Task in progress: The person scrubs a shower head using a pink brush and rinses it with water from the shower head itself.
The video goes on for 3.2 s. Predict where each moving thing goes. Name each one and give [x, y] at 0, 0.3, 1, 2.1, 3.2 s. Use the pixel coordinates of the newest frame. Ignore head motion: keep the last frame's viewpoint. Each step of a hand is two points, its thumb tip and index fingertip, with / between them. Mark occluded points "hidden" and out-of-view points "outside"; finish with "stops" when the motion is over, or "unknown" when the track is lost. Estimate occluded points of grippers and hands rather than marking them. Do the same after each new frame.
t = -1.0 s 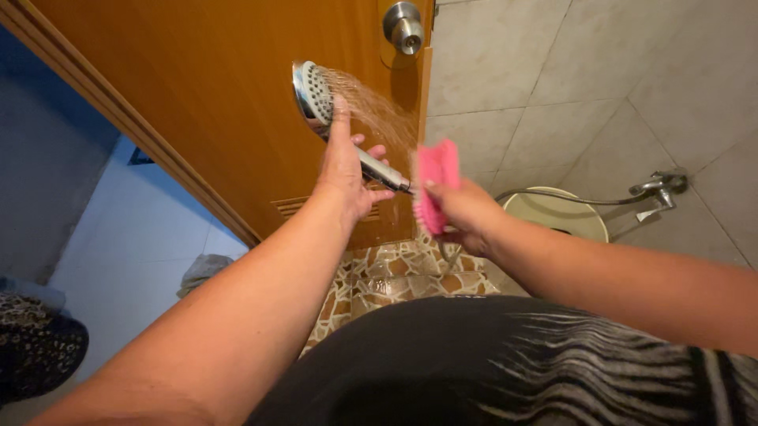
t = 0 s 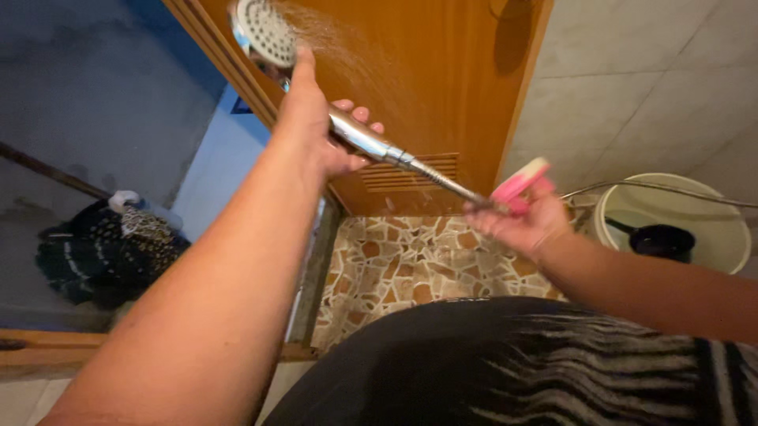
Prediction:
chrome shower head with hose: [310, 101] [281, 100] [447, 162] [348, 153] [455, 178]
pink scrub brush: [519, 187] [583, 169] [495, 148] [542, 199] [511, 181]
left hand: [297, 48]/[343, 102] [293, 78]/[306, 98] [469, 159]/[472, 171] [368, 166]/[359, 170] [478, 168]/[482, 177]
right hand: [527, 173]/[492, 188] [585, 151]/[569, 156] [502, 137]/[471, 156] [545, 195]/[527, 201] [526, 171]/[485, 186]

